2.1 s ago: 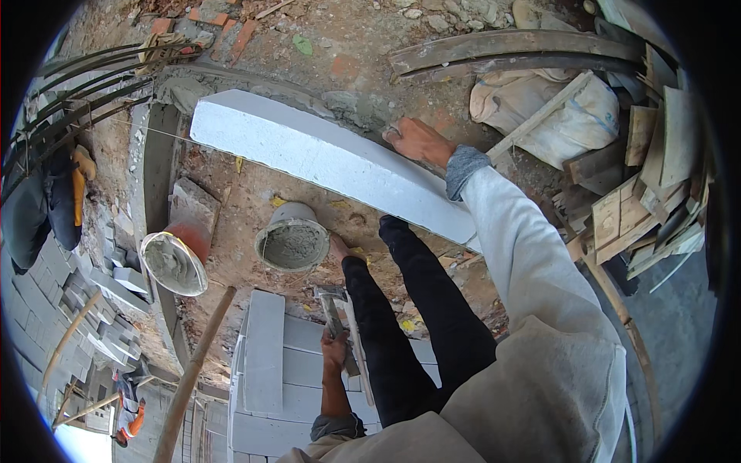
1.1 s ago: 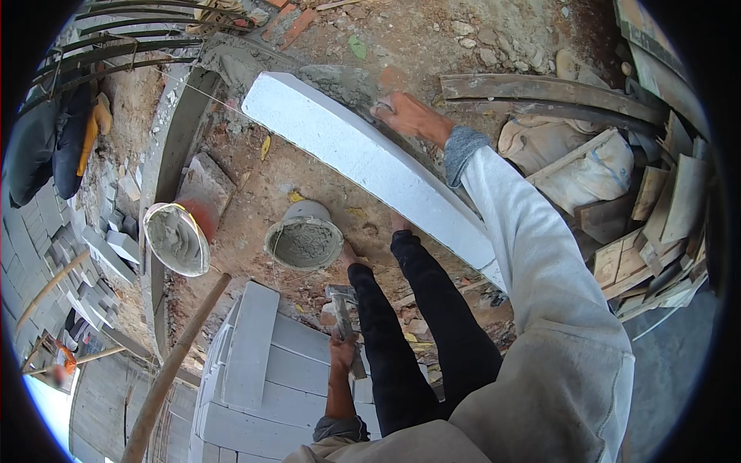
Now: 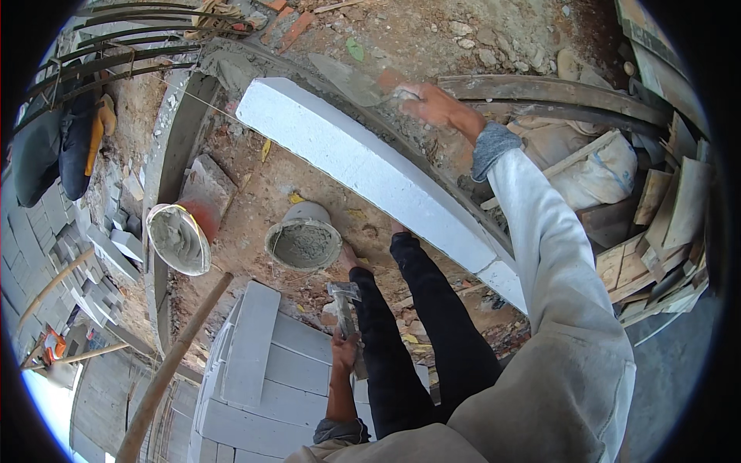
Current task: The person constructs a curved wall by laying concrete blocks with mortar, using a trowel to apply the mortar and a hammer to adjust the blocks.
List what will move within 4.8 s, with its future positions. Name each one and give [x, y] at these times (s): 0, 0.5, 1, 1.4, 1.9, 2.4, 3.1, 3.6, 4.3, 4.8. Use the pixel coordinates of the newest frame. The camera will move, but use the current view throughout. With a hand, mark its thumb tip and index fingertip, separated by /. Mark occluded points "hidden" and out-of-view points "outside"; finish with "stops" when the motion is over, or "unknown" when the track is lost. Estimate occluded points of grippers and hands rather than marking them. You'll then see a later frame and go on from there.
steel mortar trowel: [364, 86] [376, 115] [414, 141] [435, 153] [424, 136] [405, 123] [417, 139] [436, 160] [469, 180] [479, 190]
right hand: [399, 104]/[398, 98] [407, 116]/[424, 116] [453, 154]/[466, 156] [474, 173]/[472, 159] [452, 168]/[453, 148] [430, 152]/[431, 135] [442, 170]/[443, 152] [455, 183]/[454, 165] [485, 206]/[488, 191] [495, 219]/[498, 202]

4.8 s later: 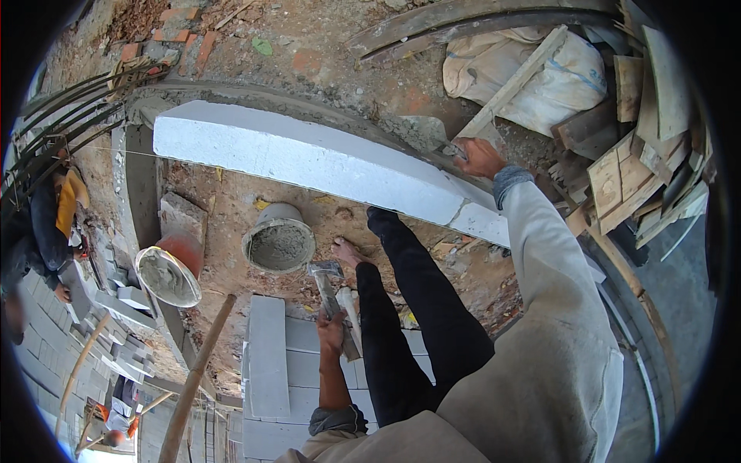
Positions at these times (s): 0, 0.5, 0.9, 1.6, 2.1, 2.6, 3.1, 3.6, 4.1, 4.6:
steel mortar trowel: [431, 135] [455, 147] [351, 239] [280, 183] [246, 150] [266, 152] [292, 155] [335, 166] [367, 177] [404, 186]
metal-headed hammer: [328, 294] [334, 294] [345, 312] [328, 329] [336, 321] [331, 317] [332, 319] [320, 317] [325, 321] [348, 316]
left hand: [344, 310]/[339, 304] [347, 312]/[342, 306] [358, 321]/[353, 315] [339, 336]/[332, 328] [346, 330]/[342, 323] [344, 327]/[340, 321] [345, 331]/[340, 323] [332, 330]/[329, 323] [339, 332]/[335, 324] [357, 327]/[351, 319]
right hand: [458, 160]/[457, 142] [485, 177]/[485, 154] [387, 284]/[379, 266] [305, 204]/[308, 183] [268, 167]/[277, 153] [289, 173]/[297, 156] [318, 183]/[326, 166] [358, 197]/[367, 181] [391, 204]/[398, 186] [425, 211]/[431, 194]

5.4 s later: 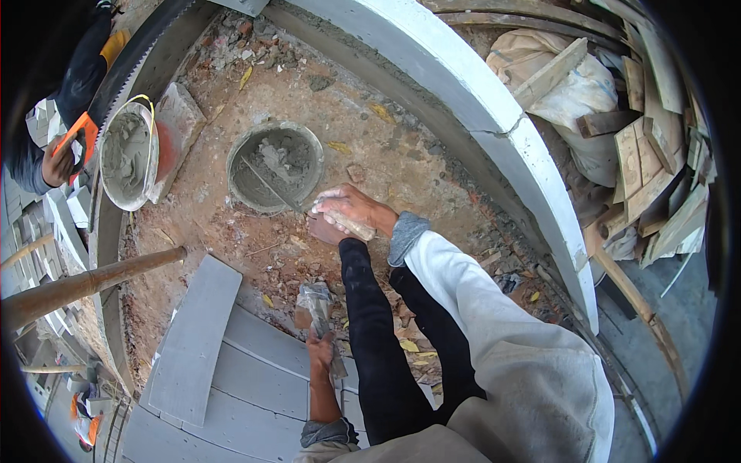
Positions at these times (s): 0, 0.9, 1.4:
steel mortar trowel: [284, 193] [332, 169] [299, 51]
metal-headed hammer: [318, 315] [282, 252] [273, 240]
left hand: [332, 334]/[324, 320] [302, 272]/[292, 261] [312, 226]/[300, 223]
right hand: [323, 209]/[324, 214] [361, 199]/[366, 194] [294, 80]/[304, 84]

